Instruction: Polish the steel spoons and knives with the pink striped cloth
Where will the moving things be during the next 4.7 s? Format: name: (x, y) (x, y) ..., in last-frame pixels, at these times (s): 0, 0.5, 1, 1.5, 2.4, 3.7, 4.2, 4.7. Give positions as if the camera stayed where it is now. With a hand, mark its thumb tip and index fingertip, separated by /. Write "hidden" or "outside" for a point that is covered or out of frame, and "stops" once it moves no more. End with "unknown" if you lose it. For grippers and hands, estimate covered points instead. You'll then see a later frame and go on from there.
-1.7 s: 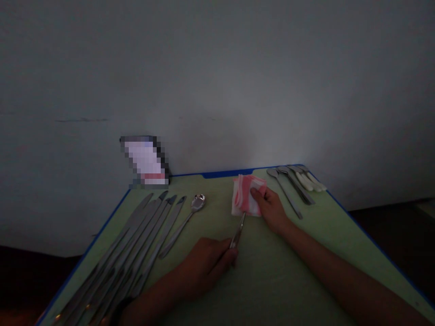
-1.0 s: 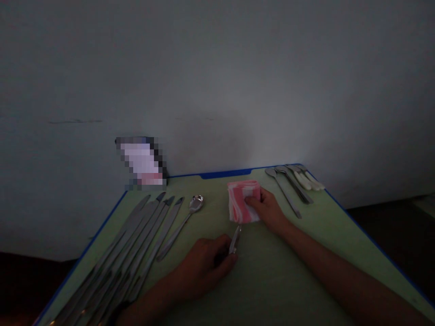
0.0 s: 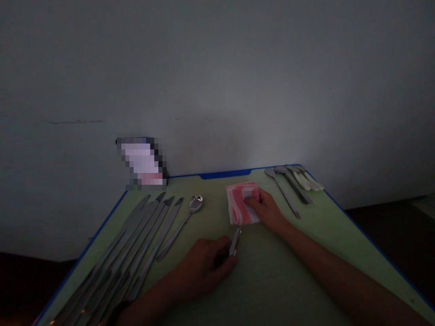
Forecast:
pink striped cloth: (242, 203) (238, 205) (236, 207) (236, 209) (238, 208) (245, 200) (243, 207) (229, 221)
steel spoon: (239, 230) (237, 231) (235, 233) (236, 233) (234, 237) (239, 225) (237, 228) (236, 212)
left hand: (235, 259)/(227, 267) (232, 263)/(229, 269) (228, 264)/(227, 268) (227, 266)/(227, 268) (233, 259)/(226, 269) (234, 253)/(232, 262) (233, 247)/(231, 260) (225, 243)/(221, 263)
right hand: (247, 201)/(245, 198) (246, 199)/(238, 202) (244, 203)/(241, 194) (245, 202)/(240, 195) (243, 203)/(241, 202) (254, 192)/(248, 200) (252, 199)/(244, 203) (236, 214)/(232, 225)

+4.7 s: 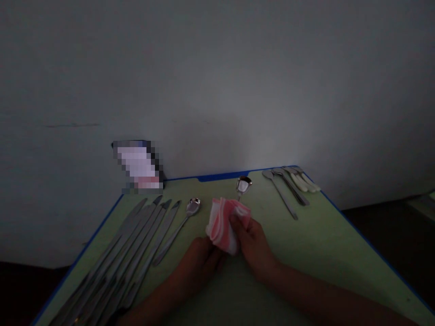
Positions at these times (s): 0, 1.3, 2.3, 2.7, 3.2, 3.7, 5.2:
pink striped cloth: (226, 224) (233, 214) (232, 217) (242, 206) (247, 203) (240, 210) (262, 244)
steel spoon: (234, 214) (233, 225) (233, 224) (235, 229) (236, 224) (242, 218) (235, 237)
left hand: (222, 246)/(218, 266) (230, 249)/(225, 264) (230, 245)/(227, 259) (227, 255)/(218, 272) (229, 240)/(223, 258) (228, 237)/(226, 252) (218, 241)/(216, 265)
right hand: (233, 217)/(230, 228) (243, 201)/(237, 205) (241, 206)/(231, 209) (249, 195)/(244, 199) (254, 194)/(247, 200) (246, 200)/(241, 212) (259, 234)/(264, 237)

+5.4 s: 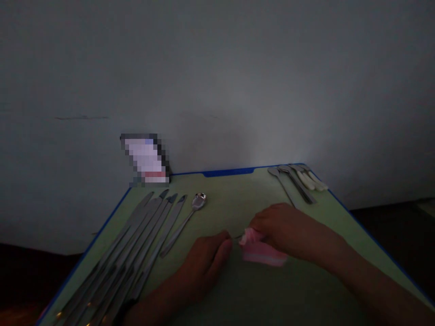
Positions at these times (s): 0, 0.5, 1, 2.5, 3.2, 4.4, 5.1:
pink striped cloth: (261, 249) (266, 240) (262, 259) (245, 218) (244, 211) (247, 207) (241, 218)
steel spoon: (240, 236) (240, 229) (240, 241) (255, 236) (231, 220) (240, 228) (243, 227)
left hand: (231, 243)/(229, 261) (220, 233)/(224, 255) (225, 238)/(225, 263) (219, 224)/(226, 242) (233, 233)/(237, 253) (233, 242)/(228, 263) (238, 249)/(238, 265)
right hand: (256, 237)/(261, 244) (263, 227)/(263, 231) (264, 241)/(263, 246) (245, 203)/(240, 204) (248, 200)/(248, 196) (252, 194)/(248, 193) (252, 202)/(240, 204)

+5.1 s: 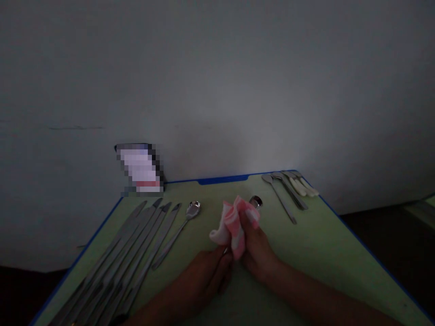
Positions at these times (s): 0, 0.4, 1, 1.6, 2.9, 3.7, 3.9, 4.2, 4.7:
pink striped cloth: (235, 225) (231, 229) (255, 196) (244, 210) (250, 203) (253, 207) (246, 217) (235, 229) (249, 275)
steel spoon: (237, 235) (239, 227) (239, 226) (239, 226) (238, 229) (243, 231) (239, 238) (239, 228) (224, 261)
left hand: (232, 258)/(232, 274) (229, 255)/(224, 277) (229, 253)/(224, 276) (229, 249)/(224, 269) (233, 261)/(224, 285) (234, 261)/(225, 294) (234, 261)/(225, 296) (234, 257)/(227, 288) (225, 243)/(234, 247)
right hand: (246, 210)/(234, 212) (242, 214)/(233, 223) (257, 189)/(254, 190) (254, 200)/(250, 212) (251, 198)/(247, 196) (261, 196)/(250, 206) (254, 204)/(241, 213) (241, 213)/(237, 229) (250, 262)/(252, 267)

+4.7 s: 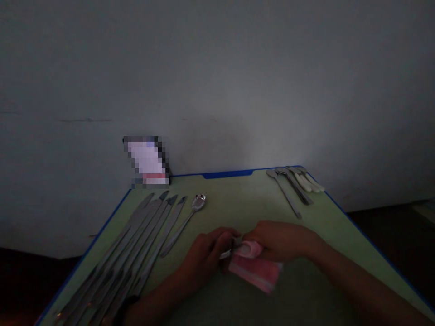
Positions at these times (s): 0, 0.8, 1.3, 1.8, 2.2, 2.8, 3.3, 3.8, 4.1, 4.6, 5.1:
pink striped cloth: (254, 266) (247, 240) (247, 240) (247, 240) (247, 240) (247, 240) (247, 240) (238, 232) (239, 213) (257, 186) (243, 186)
steel spoon: (231, 251) (236, 209) (257, 208) (269, 186) (269, 185) (270, 182) (269, 189) stops
steel spoon: (186, 221) (186, 221) (186, 221) (186, 221) (186, 221) (186, 221) (186, 221) (187, 219) (191, 227) (205, 225) (219, 221)
left hand: (232, 234)/(240, 239) (209, 215)/(220, 217) (229, 231)/(233, 219) (233, 239)/(235, 248) (233, 240)/(235, 249) (234, 241)/(235, 250) (220, 241)/(223, 239) (177, 230)/(179, 231) (186, 241)/(184, 240) (200, 239)/(199, 244) (221, 231)/(227, 236)
right hand: (256, 254)/(257, 258) (257, 224)/(246, 195) (268, 209)/(264, 222) (274, 194)/(265, 183) (271, 195)/(267, 187) (272, 192)/(268, 183) (252, 222)/(238, 213) (251, 230)/(234, 222) (252, 200)/(245, 204) (275, 182)/(263, 179) (255, 189)/(244, 184)

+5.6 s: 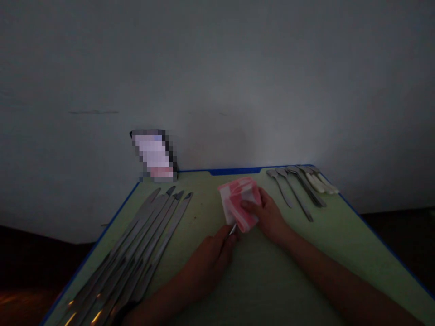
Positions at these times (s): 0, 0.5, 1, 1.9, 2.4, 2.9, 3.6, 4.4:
pink striped cloth: (240, 203) (241, 202) (240, 207) (242, 209) (246, 201) (239, 211) (249, 199) (241, 204)
steel spoon: (233, 229) (237, 229) (234, 230) (236, 228) (236, 227) (236, 230) (243, 227) (237, 230)
left hand: (235, 236)/(239, 240) (236, 242)/(239, 249) (236, 241)/(238, 247) (235, 235)/(237, 244) (235, 234)/(239, 242) (235, 237)/(236, 247) (241, 245)/(242, 256) (239, 242)/(237, 255)
right hand: (248, 201)/(249, 189) (252, 197)/(250, 210) (244, 209)/(242, 196) (255, 202)/(245, 215) (252, 197)/(247, 193) (249, 203)/(247, 225) (260, 188)/(251, 191) (250, 201)/(245, 193)

